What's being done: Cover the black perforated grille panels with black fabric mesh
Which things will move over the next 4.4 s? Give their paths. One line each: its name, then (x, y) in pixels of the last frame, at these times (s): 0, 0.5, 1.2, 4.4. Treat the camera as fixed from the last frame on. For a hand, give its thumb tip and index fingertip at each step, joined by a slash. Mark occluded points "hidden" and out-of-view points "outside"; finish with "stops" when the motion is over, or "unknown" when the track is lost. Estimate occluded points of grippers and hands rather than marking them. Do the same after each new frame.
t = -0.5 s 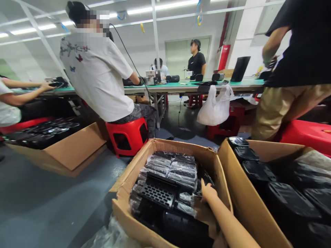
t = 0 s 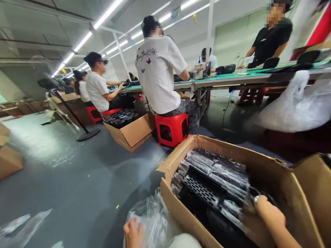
black grille panel with plastic wrap: (256, 194) (252, 197) (220, 210) hidden
black grille panel with plastic wrap: hidden hidden (266, 195) (214, 203)

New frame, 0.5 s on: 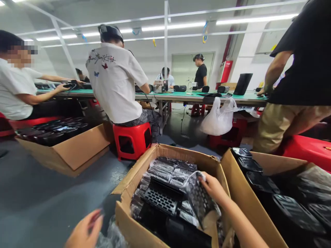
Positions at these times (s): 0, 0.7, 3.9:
black grille panel with plastic wrap: (201, 198) (179, 222) hidden
black grille panel with plastic wrap: hidden (211, 192) (173, 216)
right hand: (200, 179)/(197, 179) (192, 235)/(189, 219) (184, 223)/(179, 221)

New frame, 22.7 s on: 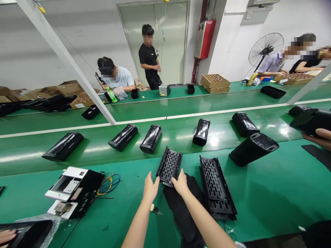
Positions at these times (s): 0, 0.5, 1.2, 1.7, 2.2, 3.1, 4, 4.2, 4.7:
black fabric mesh stack: (187, 210) (187, 210) (205, 219) (200, 232) outside (107, 218) (126, 199) (131, 198) (132, 206)
left hand: (157, 179)/(153, 174) (173, 191)/(168, 188) (180, 206)/(173, 193) (189, 217)/(179, 206) (160, 234)/(161, 219) (121, 204)/(123, 203) (143, 193)/(140, 188) (139, 198)/(132, 192) (137, 210)/(136, 209)

